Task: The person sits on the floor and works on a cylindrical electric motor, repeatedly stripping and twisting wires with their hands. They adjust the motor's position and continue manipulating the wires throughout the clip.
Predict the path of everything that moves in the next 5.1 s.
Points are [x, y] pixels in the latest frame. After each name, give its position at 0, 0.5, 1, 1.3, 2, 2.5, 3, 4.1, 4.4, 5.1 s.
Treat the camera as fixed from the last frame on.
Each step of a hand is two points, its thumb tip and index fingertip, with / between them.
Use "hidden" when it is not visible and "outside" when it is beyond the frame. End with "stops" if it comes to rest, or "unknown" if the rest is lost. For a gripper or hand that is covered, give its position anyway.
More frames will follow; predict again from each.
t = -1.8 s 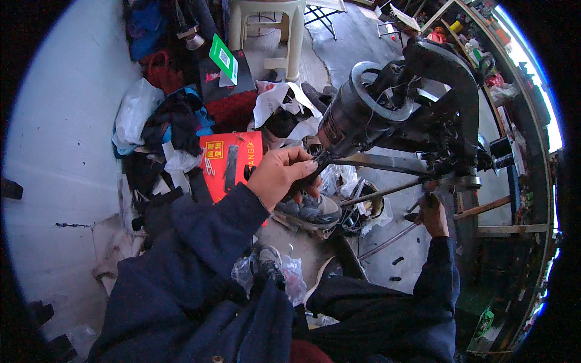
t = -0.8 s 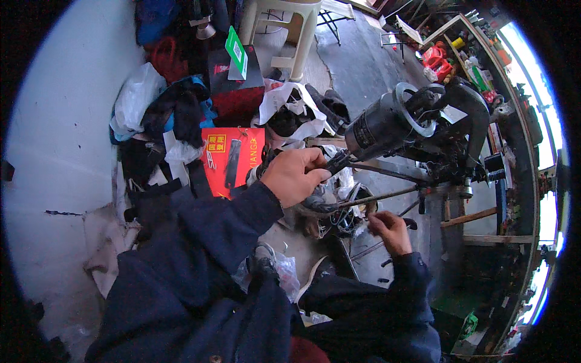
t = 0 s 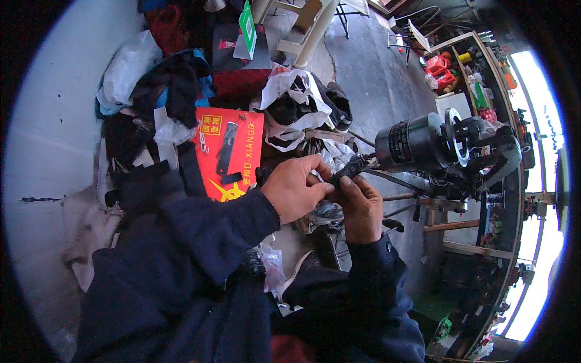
grey sneaker with black strap: [323, 209] [321, 214] [326, 206] [329, 206] [331, 208] [329, 205] [325, 210] [322, 218] [318, 216] [335, 220]
stitching machine hand crank: [418, 209] [418, 209] [418, 209] [418, 209] [418, 209] [418, 209] hidden [451, 211] [433, 208] [418, 207]
left hand: [328, 188]/[325, 181] [332, 184]/[329, 181] [333, 183]/[330, 181] [333, 181]/[331, 176] [334, 175]/[338, 176] [335, 173]/[337, 174] [336, 173]/[337, 175] [330, 176]/[332, 179] [333, 175]/[333, 179] [338, 176]/[337, 180]
right hand: [345, 179]/[338, 181] [344, 181]/[340, 186] [365, 192]/[396, 166] [348, 187]/[377, 149] [348, 173]/[368, 163] [354, 166]/[367, 159] [426, 184]/[425, 178] [448, 210]/[448, 204] [432, 207]/[432, 205] [414, 209]/[417, 205]

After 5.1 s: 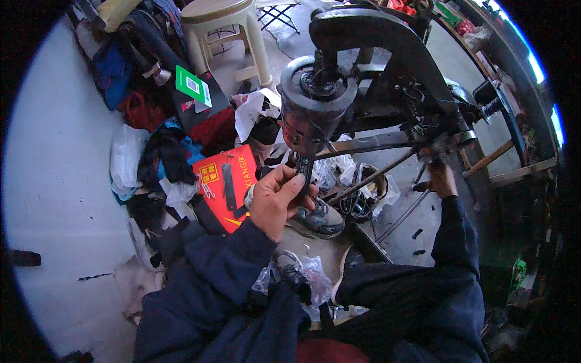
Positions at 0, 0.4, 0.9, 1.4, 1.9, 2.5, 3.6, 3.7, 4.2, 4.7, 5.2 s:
grey sneaker with black strap: [316, 216] [325, 209] [309, 214] [297, 218] [302, 218] [303, 214] [300, 215] [302, 214] [305, 210] [301, 202] [305, 200]
stitching machine hand crank: [436, 159] [469, 146] [471, 144] [462, 146] [446, 152] [459, 148] [463, 145] [470, 144] [470, 144] [428, 159] [443, 153]
left hand: [299, 176]/[303, 179] [295, 174]/[297, 179] [289, 172]/[292, 176] [290, 168]/[293, 175] [290, 167]/[292, 174] [291, 164]/[293, 167] [294, 162]/[297, 164] [295, 162]/[297, 163] [295, 161]/[297, 168] [298, 170]/[299, 173] [295, 174]/[299, 172]
right hand: [432, 163]/[434, 157] [465, 150]/[465, 143] [469, 148]/[468, 141] [460, 150]/[457, 145] [445, 156]/[443, 151] [457, 150]/[453, 147] [455, 152]/[454, 150] [468, 147]/[469, 141] [464, 149]/[463, 143] [421, 169]/[423, 158] [436, 157]/[436, 149]

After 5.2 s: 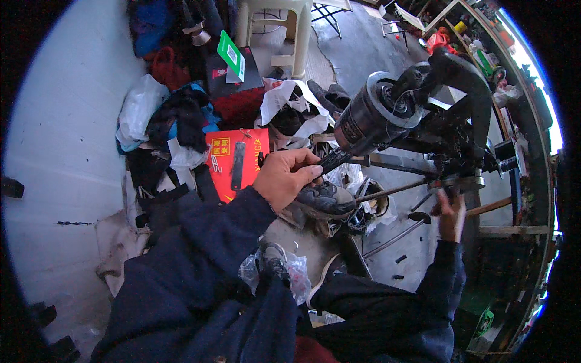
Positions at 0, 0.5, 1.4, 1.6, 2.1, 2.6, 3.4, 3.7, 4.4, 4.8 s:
grey sneaker with black strap: [321, 198] [323, 202] [320, 201] [321, 197] [324, 200] [327, 198] [325, 198] [328, 183] stops
stitching machine hand crank: [449, 191] [446, 193] [477, 190] [471, 191] [476, 192] [476, 191] [450, 192] [432, 191] [435, 194] [475, 192]
left hand: [319, 170]/[323, 170] [319, 168]/[322, 164] [319, 162]/[323, 162] stops
right hand: [443, 192]/[444, 185] [446, 195]/[444, 192] [467, 194]/[467, 189] [471, 193]/[471, 189] [475, 194]/[478, 188] [473, 192]/[473, 187] [446, 193]/[446, 191] [425, 196]/[428, 186] [425, 195]/[426, 190] [475, 193]/[477, 189]

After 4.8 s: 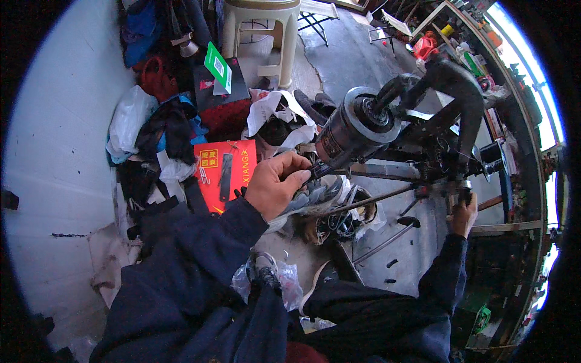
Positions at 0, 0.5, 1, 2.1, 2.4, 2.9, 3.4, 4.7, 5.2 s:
grey sneaker with black strap: [314, 194] [316, 192] [317, 193] [315, 194] [316, 191] [315, 193] [316, 191] [312, 190] [306, 177]
stitching machine hand crank: [464, 194] [461, 194] [444, 197] [423, 199] [463, 195] [464, 195] [436, 198] [423, 199] [420, 198]
left hand: [306, 174]/[311, 169] [305, 174]/[309, 171] [307, 173]/[310, 171] [306, 172]/[308, 168] [308, 171]/[310, 169] [309, 170]/[309, 167] [310, 170]/[310, 166] [308, 169]/[311, 157] [311, 178]/[310, 152]
right hand: [463, 195]/[465, 191] [457, 196]/[456, 189] [435, 201]/[437, 192] [416, 204]/[414, 201] [458, 201]/[461, 192] [461, 197]/[463, 189] [427, 201]/[426, 198] [413, 202]/[413, 199] [411, 201]/[416, 191]

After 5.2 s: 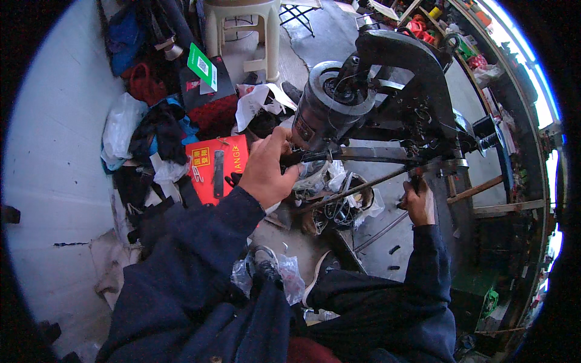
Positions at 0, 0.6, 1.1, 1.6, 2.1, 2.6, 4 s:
grey sneaker with black strap: [292, 165] [301, 177] [286, 147] [254, 170] [282, 154] [282, 150] [273, 157]
stitching machine hand crank: [416, 181] [416, 180] [417, 180] [459, 175] [418, 181] [435, 181] [418, 183]
left hand: [298, 166]/[294, 140] [293, 153]/[294, 162] [304, 161]/[301, 160] [306, 163]/[301, 160] [308, 161]/[299, 159] stops
right hand: [407, 184]/[411, 174] [407, 182]/[410, 176] [409, 182]/[409, 181] [456, 178]/[457, 168] [408, 190]/[409, 188] [429, 183]/[430, 181] [413, 188]/[412, 185]

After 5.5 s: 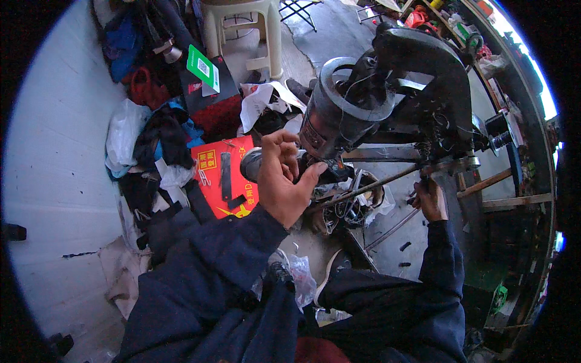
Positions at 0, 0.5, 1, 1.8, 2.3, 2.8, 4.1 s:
grey sneaker with black strap: [286, 165] [268, 159] [294, 162] [304, 163] [307, 164] [299, 164] [283, 163]
left hand: [321, 164]/[296, 140] [340, 192]/[331, 134] [301, 156]/[307, 146] [298, 152]/[306, 143] [295, 151]/[294, 147] [322, 165]/[324, 143] [323, 170]/[320, 142]
right hand: [416, 185]/[419, 178] [417, 182]/[418, 182] [423, 182]/[424, 178] [419, 185]/[418, 180] [416, 185]/[418, 181] [392, 193]/[395, 179] [354, 160]/[356, 143]

